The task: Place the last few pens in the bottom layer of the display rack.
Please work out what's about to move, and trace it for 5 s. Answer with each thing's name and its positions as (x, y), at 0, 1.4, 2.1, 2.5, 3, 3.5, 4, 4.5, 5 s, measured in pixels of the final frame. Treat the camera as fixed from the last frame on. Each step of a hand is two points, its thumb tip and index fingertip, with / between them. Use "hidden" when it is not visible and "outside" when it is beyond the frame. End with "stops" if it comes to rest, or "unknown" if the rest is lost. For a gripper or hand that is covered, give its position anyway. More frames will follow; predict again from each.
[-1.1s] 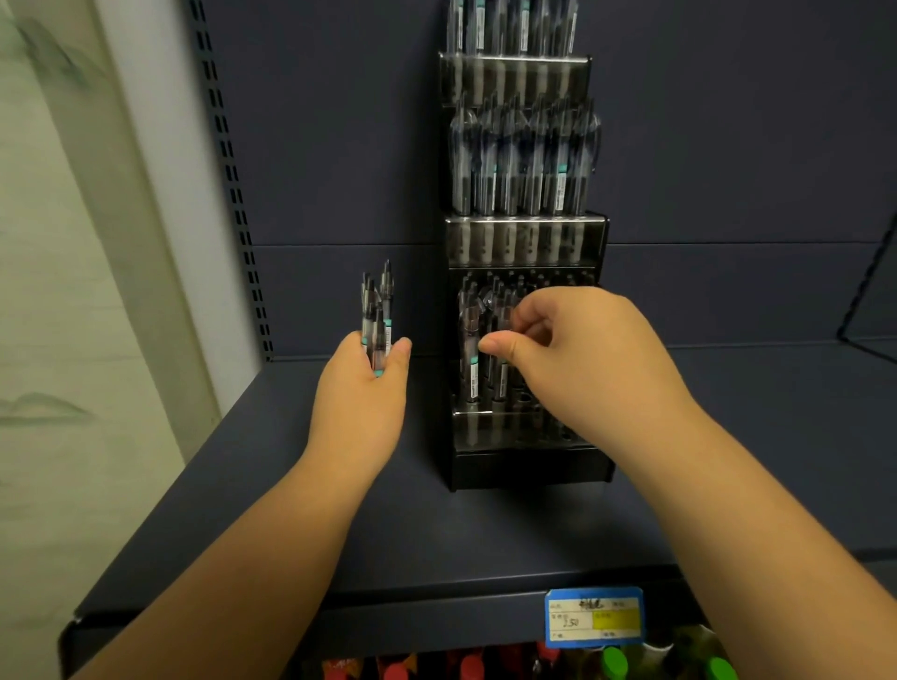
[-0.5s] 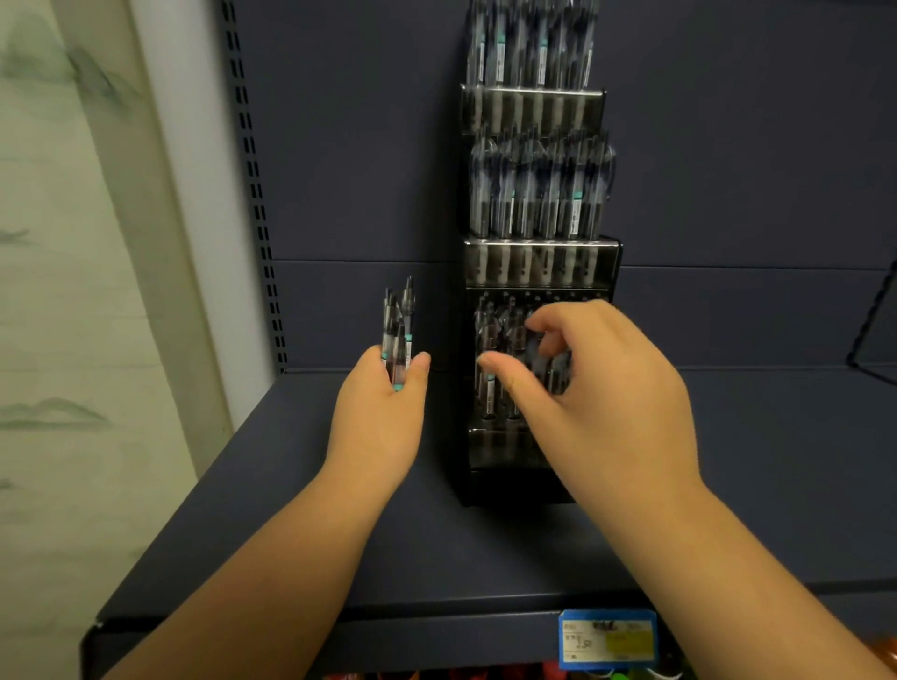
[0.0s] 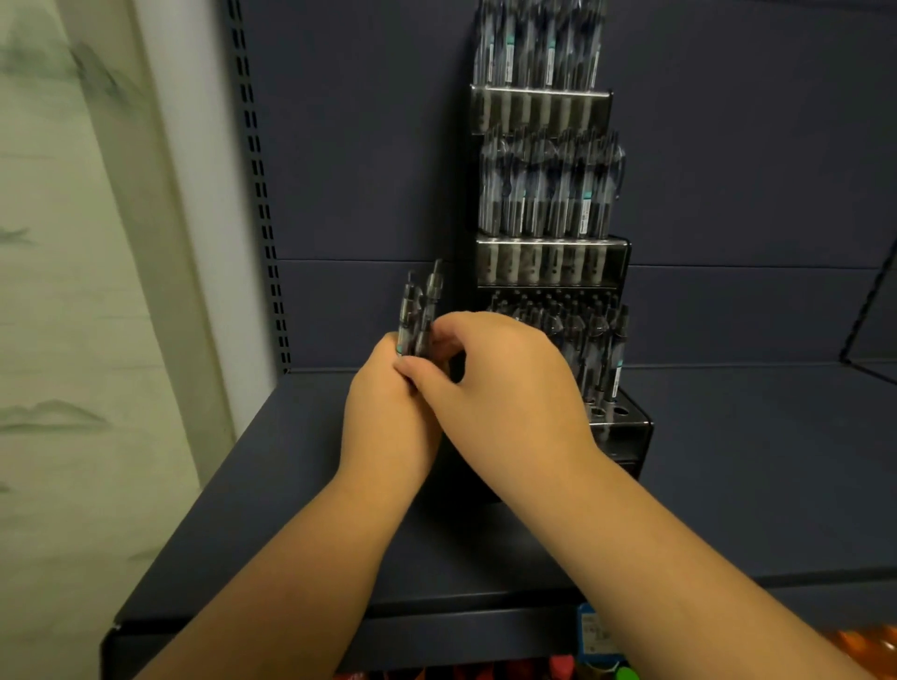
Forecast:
black gel pen: (426, 320) (558, 369) stops
black gel pen: hidden (421, 333) (420, 327) (423, 310) (464, 298) (674, 270) (620, 331) (594, 357) (584, 369)
black gel pen: (408, 325) (404, 342) (402, 337) (404, 328) (430, 337) (405, 339) (409, 340) (412, 342) (416, 344)
left hand: (424, 351)/(457, 358) (430, 350)/(424, 378) (431, 346)/(428, 368) (440, 333)/(440, 361) (474, 351)/(466, 357) (421, 351)/(433, 367) (421, 353)/(435, 368) (426, 354)/(435, 373) (429, 357)/(438, 375)
right hand: (398, 348)/(421, 352) (541, 340)/(561, 343) (551, 343)/(557, 327) (464, 328)/(456, 315) (473, 250)/(464, 237) (700, 225)/(712, 244) (622, 277)/(643, 294) (583, 326)/(618, 339) (572, 349)/(602, 360)

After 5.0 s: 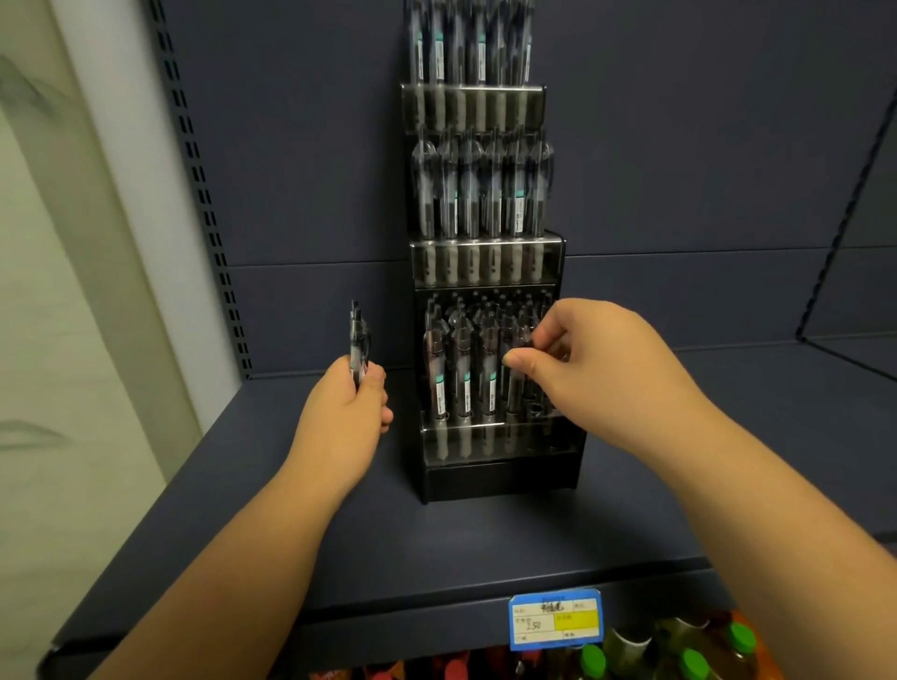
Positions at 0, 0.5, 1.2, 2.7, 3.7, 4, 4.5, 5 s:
black gel pen: hidden hidden (362, 333) (548, 353) (540, 363) stops
black gel pen: (359, 349) (364, 350) (362, 346) (370, 353) (373, 348) (368, 337) (364, 333) (620, 230)
left hand: (373, 362)/(383, 379) (374, 362)/(389, 376) (378, 361)/(398, 375) (380, 366)/(393, 382) (383, 361)/(398, 377) (385, 357)/(400, 370) (387, 354)/(406, 345) (390, 364)/(405, 366)
right hand: (506, 349)/(534, 359) (512, 357)/(526, 357) (344, 335)/(357, 303) (529, 309)/(565, 322) (464, 350)/(487, 342) (373, 356)/(376, 305) (357, 314)/(363, 306) (658, 169)/(653, 192)

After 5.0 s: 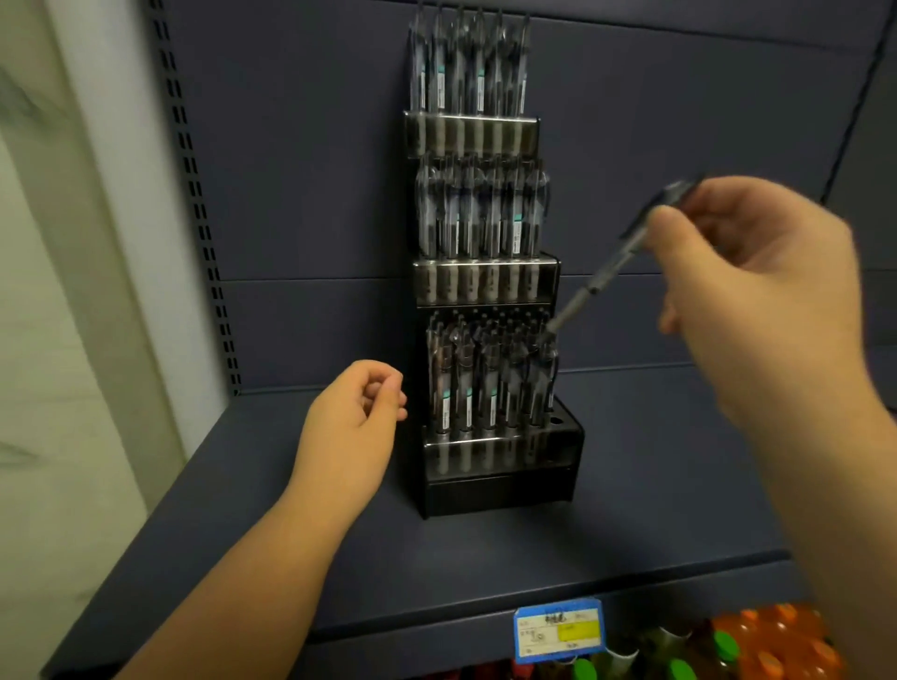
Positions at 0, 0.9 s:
black gel pen: (621, 257) (560, 384)
right hand: (655, 203)/(652, 223) (556, 356)/(564, 362)

